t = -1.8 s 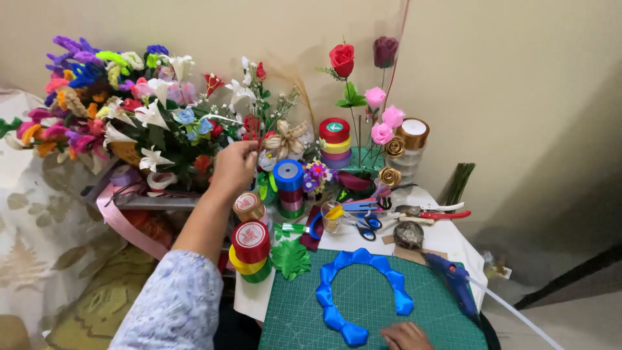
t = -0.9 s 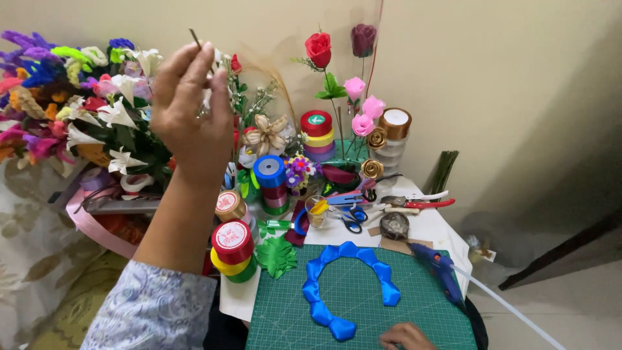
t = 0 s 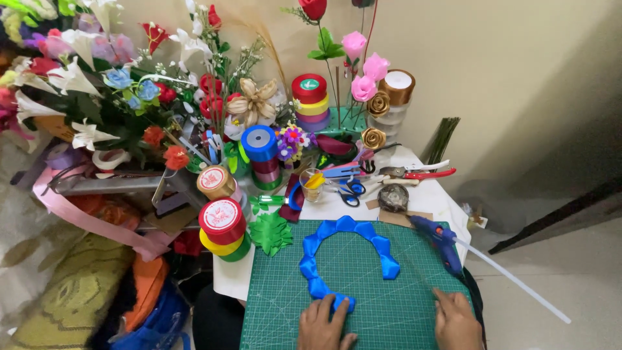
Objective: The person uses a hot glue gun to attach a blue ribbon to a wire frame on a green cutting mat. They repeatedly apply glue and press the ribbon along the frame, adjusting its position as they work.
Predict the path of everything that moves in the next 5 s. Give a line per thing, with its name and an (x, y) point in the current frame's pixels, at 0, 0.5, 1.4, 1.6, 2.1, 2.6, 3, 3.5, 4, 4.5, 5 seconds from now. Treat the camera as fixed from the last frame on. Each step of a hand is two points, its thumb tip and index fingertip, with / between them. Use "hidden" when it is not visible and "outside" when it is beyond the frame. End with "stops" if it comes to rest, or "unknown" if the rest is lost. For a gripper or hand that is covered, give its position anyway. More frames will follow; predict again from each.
blue ribbon petal strip: (343, 226) (337, 227) (338, 229) (337, 228) (339, 227) (353, 231) (352, 235) stops
thin green wire stem: (428, 285) (419, 276) stops
blue hot glue gun: (442, 239) (442, 239) (442, 239) (442, 239) (443, 237) (407, 313) (379, 316) (375, 320) (376, 319) (378, 311) (378, 306)
left hand: (356, 337)/(346, 300) (319, 315)/(319, 307) (303, 293)/(288, 272) (299, 291)/(298, 277) (310, 290)/(300, 264) (323, 295)/(318, 264) (314, 300)/(320, 269) (314, 304)/(322, 273) (314, 304)/(323, 274) (317, 309)/(326, 277) (317, 310)/(327, 279)
right hand: (440, 305)/(435, 290) (339, 328)/(327, 310) (405, 310)/(400, 304) (471, 289)/(458, 288) (436, 245)/(439, 247) (406, 328)/(411, 310) (379, 330)/(381, 318) (374, 331)/(376, 325) (373, 330)/(378, 325) (375, 323)/(381, 317) (376, 318)/(381, 312)

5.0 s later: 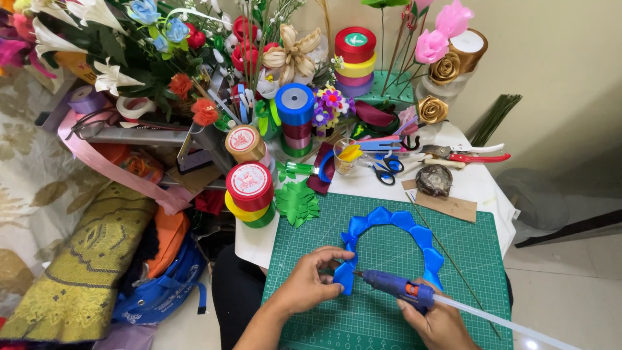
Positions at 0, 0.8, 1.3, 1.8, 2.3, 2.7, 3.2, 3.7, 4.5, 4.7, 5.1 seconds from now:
thin green wire stem: (453, 265) (453, 265) (453, 265) (453, 265) (453, 265) (453, 265) (453, 265) (457, 271) (414, 299) (407, 299) (403, 301)
blue hot glue gun: (403, 290) (401, 299) (409, 282) (479, 223) (484, 222) (487, 226) stops
left hand: (342, 287)/(356, 258) (343, 286)/(355, 255) (344, 290)/(356, 258) (319, 282)/(312, 243) (316, 271)/(303, 242) (313, 271)/(301, 244) (313, 270)/(301, 245) (315, 277)/(310, 249) (325, 275)/(332, 239) (320, 276)/(327, 240) (320, 280)/(329, 243)
right hand: (400, 301)/(405, 295) (399, 310)/(403, 303) (408, 297)/(408, 289) (470, 232)/(474, 231) (470, 229)/(479, 236) (479, 247)/(503, 235) (454, 272)/(458, 260) (458, 265)/(458, 267) (401, 303)/(390, 290) (395, 304)/(381, 289) (383, 304)/(373, 289)

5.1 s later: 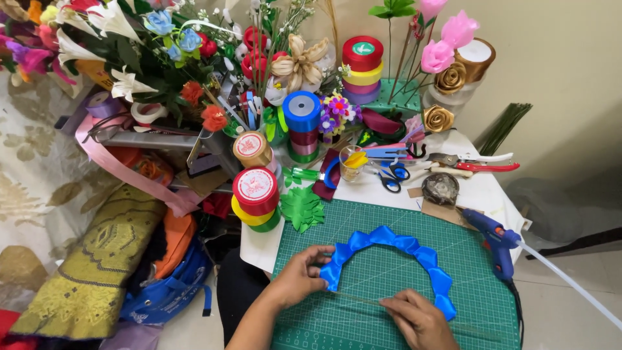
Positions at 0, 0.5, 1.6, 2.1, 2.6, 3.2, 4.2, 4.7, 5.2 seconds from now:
thin green wire stem: (410, 311) (413, 309) (405, 311) (400, 315) (402, 319) (399, 321) (400, 321) (399, 324) (400, 317)
left hand: (326, 287)/(336, 250) (327, 285)/(337, 250) (323, 288)/(318, 261) (328, 286)/(316, 266) (327, 285)/(317, 259) (329, 287)/(313, 255) (325, 288)/(297, 251) (327, 291)/(299, 260) (327, 292)/(307, 269)
right hand: (389, 313)/(380, 298) (388, 309)/(380, 296) (384, 309)/(373, 294) (379, 311)/(369, 298) (381, 313)/(369, 300) (379, 320)/(365, 304) (376, 312)/(360, 303) (341, 303)/(339, 292) (333, 301)/(333, 297)

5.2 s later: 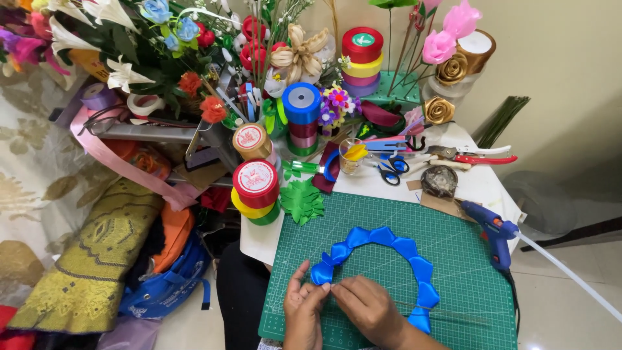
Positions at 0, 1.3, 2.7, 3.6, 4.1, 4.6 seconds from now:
left hand: (327, 284)/(306, 261) (320, 290)/(303, 258) (323, 295)/(308, 260) stops

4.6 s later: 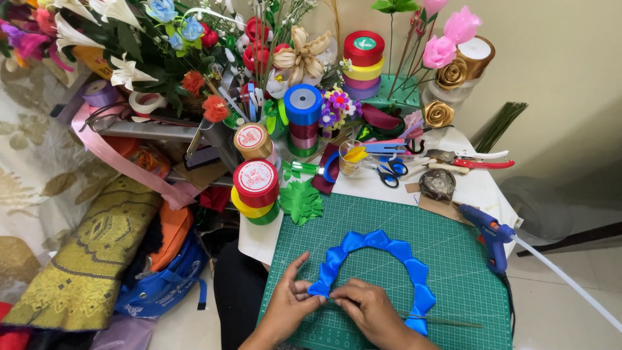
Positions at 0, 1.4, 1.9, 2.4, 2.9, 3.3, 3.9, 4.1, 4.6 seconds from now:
blue ribbon petal strip: (378, 239) (377, 241) (375, 242) (374, 243) (377, 241) (379, 244) (393, 255) (399, 254) (377, 243)
thin green wire stem: (400, 314) (399, 313) (399, 310) (398, 325) (405, 318) (413, 324) (420, 328) (422, 315) (405, 307)
left hand: (326, 297)/(308, 252) (328, 298)/(309, 248) (326, 294)/(305, 248) (325, 292)/(308, 249) (333, 295)/(314, 250) (341, 302)/(328, 268) (351, 288)/(349, 295) (350, 275)/(348, 283) (334, 294)/(333, 287)
right hand: (335, 301)/(329, 296) (339, 300)/(335, 295) (338, 299)/(332, 296) (337, 303)/(333, 297) (347, 302)/(340, 295) (355, 309)/(348, 302) (361, 318)/(354, 310) (361, 305)/(358, 299) (340, 298)/(338, 297)

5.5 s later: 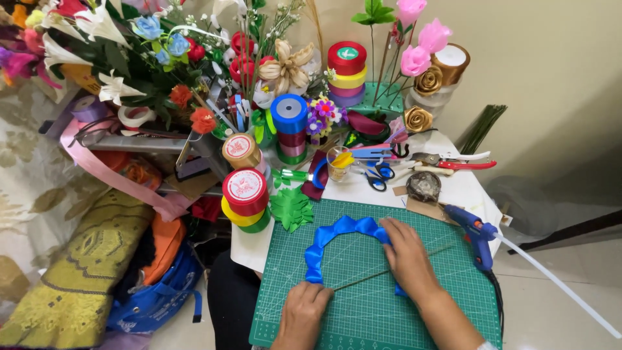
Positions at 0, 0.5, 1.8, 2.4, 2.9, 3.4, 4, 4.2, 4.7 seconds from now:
blue hot glue gun: (479, 231) (478, 230) (351, 272) (346, 271) (344, 262) (342, 257) (341, 266) (342, 267) (344, 252)
left hand: (327, 298)/(330, 291) (322, 289)/(316, 282) (315, 290)/(310, 290) (312, 290)/(311, 290) (313, 289)/(310, 290) (315, 295)/(306, 288) stops
right hand: (385, 245)/(380, 220) (472, 253)/(496, 240) (356, 283)/(357, 284) (352, 283)/(355, 282) (349, 274)/(354, 276) (345, 269)/(348, 268) (348, 278)/(343, 272) (349, 280)/(350, 279) (348, 264)/(349, 261)

